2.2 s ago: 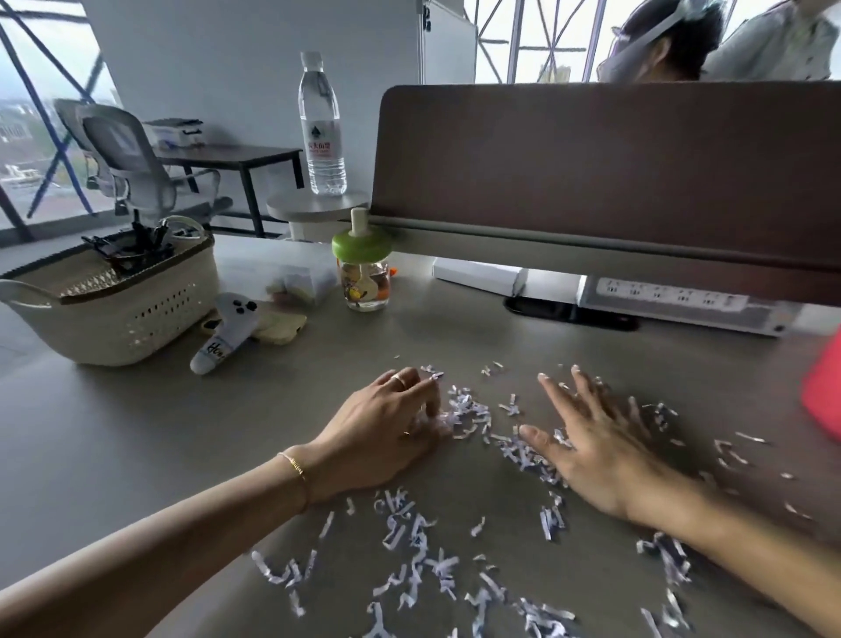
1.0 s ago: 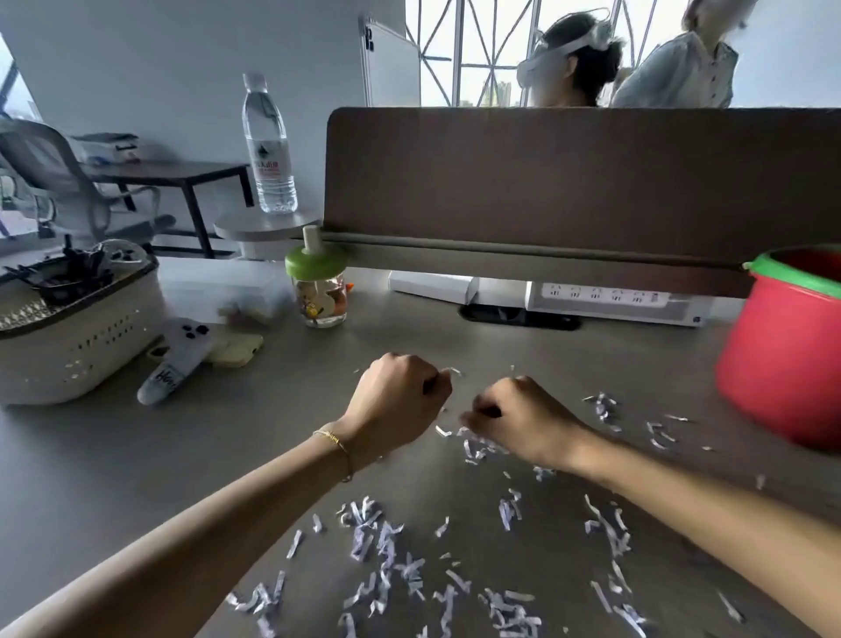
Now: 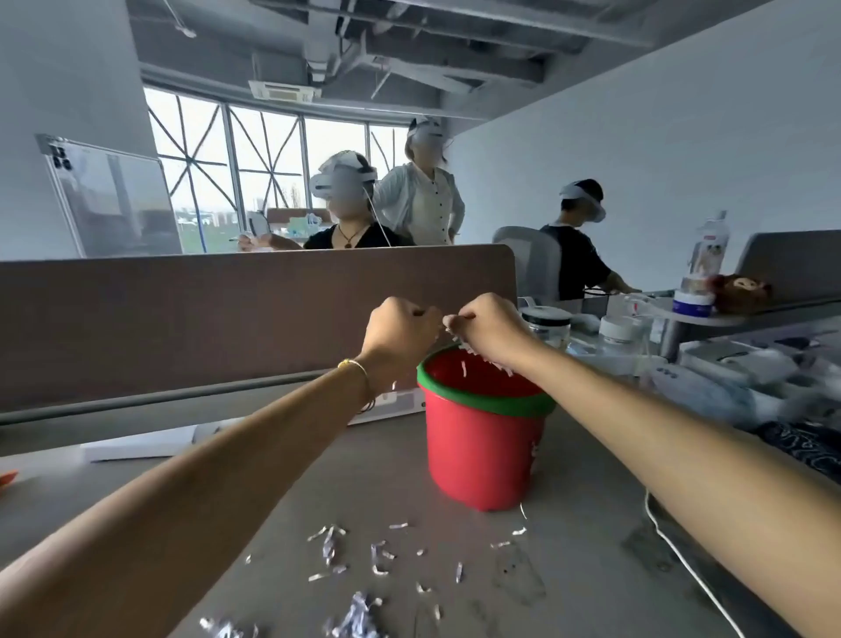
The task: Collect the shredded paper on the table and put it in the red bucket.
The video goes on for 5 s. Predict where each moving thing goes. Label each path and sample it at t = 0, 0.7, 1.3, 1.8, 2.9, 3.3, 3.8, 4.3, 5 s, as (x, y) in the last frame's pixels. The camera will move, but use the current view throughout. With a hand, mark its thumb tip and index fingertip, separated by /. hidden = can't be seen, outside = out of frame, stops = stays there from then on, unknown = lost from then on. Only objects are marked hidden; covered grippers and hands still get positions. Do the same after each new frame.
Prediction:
shredded white paper: (468, 350) (469, 371) outside outside (360, 620) (345, 632) outside outside outside
left hand: (429, 315)/(424, 344) (489, 322)/(484, 348) (508, 357)/(510, 363) (458, 436)/(476, 417) (339, 557)/(332, 515) (282, 593)/(291, 522) (141, 613)/(135, 552) outside/(217, 567) outside
right hand: (448, 317)/(472, 347) (517, 353)/(505, 359) (535, 351)/(518, 359) (529, 431)/(501, 422) (389, 623)/(385, 556) (328, 567)/(336, 516) (246, 597)/(250, 530) (283, 545)/(288, 501) outside

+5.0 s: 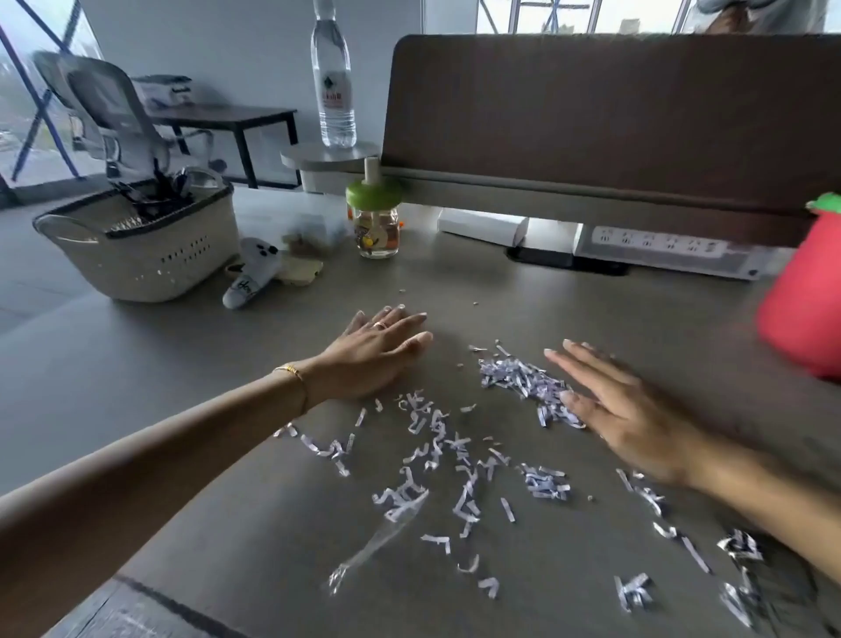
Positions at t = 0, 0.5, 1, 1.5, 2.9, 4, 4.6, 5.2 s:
shredded white paper: (523, 384) (509, 410) (524, 397) (510, 399) outside outside (776, 270) (543, 382)
left hand: (426, 339)/(425, 315) (504, 484)/(494, 344) (520, 392)/(487, 397) (506, 383)/(466, 390) outside outside outside outside
right hand: (556, 390)/(542, 347) (530, 436)/(508, 380) (515, 466)/(525, 375) (519, 399)/(533, 404) outside outside outside outside

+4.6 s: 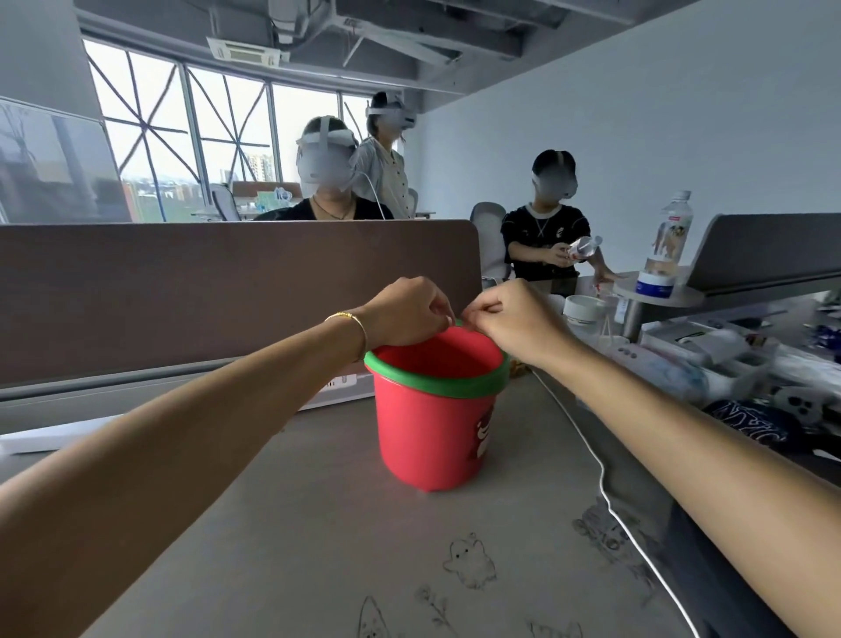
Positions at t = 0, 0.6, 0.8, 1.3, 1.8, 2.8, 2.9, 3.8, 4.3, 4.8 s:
shredded white paper: (300, 477) outside outside outside outside outside outside outside outside outside
left hand: (447, 318)/(455, 324) (391, 388)/(411, 364) (394, 520)/(417, 480) outside outside unknown
right hand: (473, 318)/(459, 324) (441, 386)/(411, 358) (437, 495)/(398, 462) outside outside outside outside outside/(4, 631) outside outside

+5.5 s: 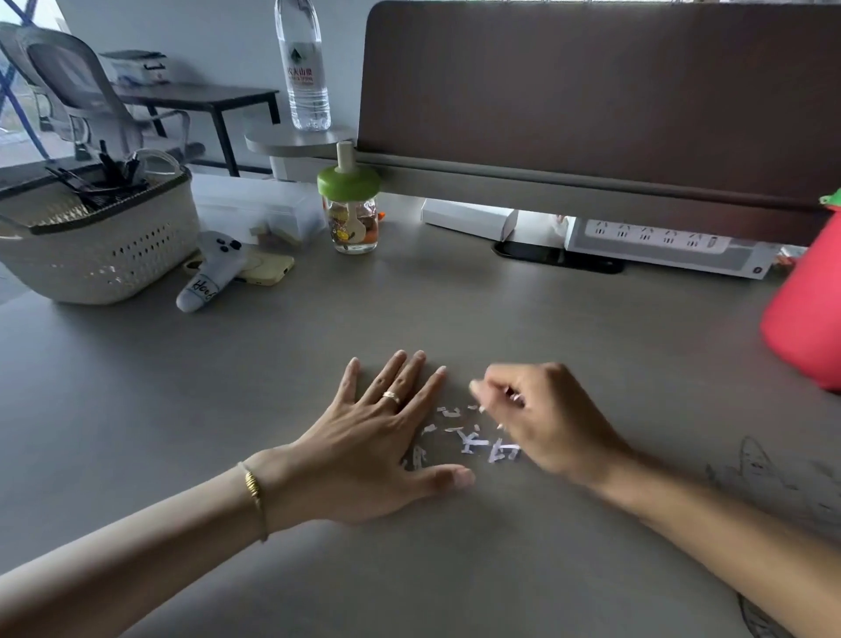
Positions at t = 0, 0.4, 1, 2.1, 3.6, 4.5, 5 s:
shredded white paper: (489, 428) (578, 384) (586, 390) outside outside (519, 415) (498, 418)
left hand: (470, 473)/(447, 361) (547, 496)/(560, 402) (561, 483)/(502, 426) (776, 163)/(747, 197) outside (681, 242)/(690, 235) (457, 421)/(457, 362)
right hand: (471, 381)/(512, 413) (559, 339)/(594, 383) (567, 344)/(603, 390) outside outside (745, 255)/(700, 227) (509, 459)/(494, 379)

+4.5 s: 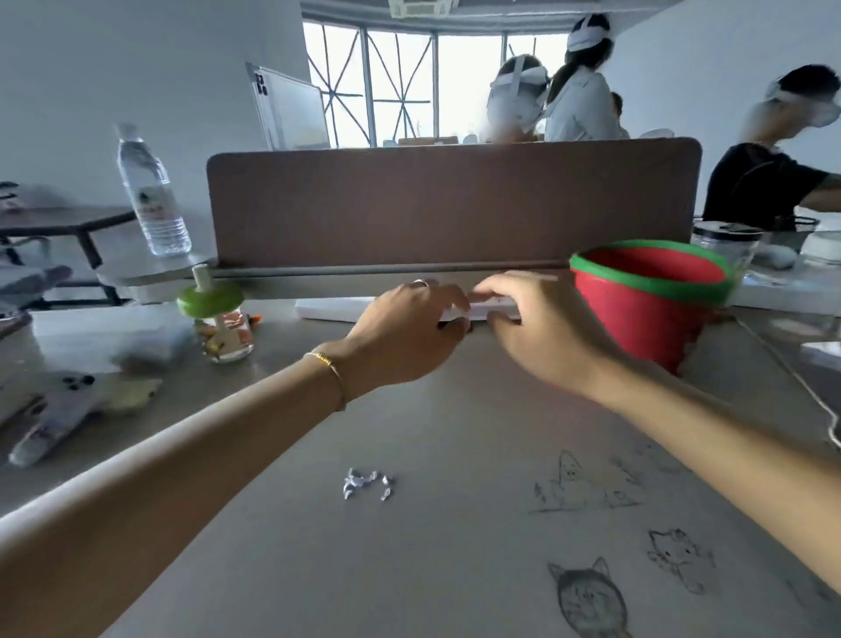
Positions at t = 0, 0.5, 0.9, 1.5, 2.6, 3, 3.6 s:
shredded white paper: (367, 484) (350, 493) (370, 510) (374, 494) (539, 310) (651, 219) hidden
left hand: (461, 315)/(470, 307) (322, 505)/(323, 447) (367, 546)/(379, 468) (326, 491)/(347, 461) (498, 336)/(506, 326) (573, 253)/(578, 266) (568, 235)/(570, 248)
right hand: (497, 319)/(468, 303) (362, 528)/(358, 455) (375, 537)/(374, 461) (348, 488)/(370, 490) (519, 299)/(554, 324) (636, 211)/(661, 236) (647, 266)/(639, 275)

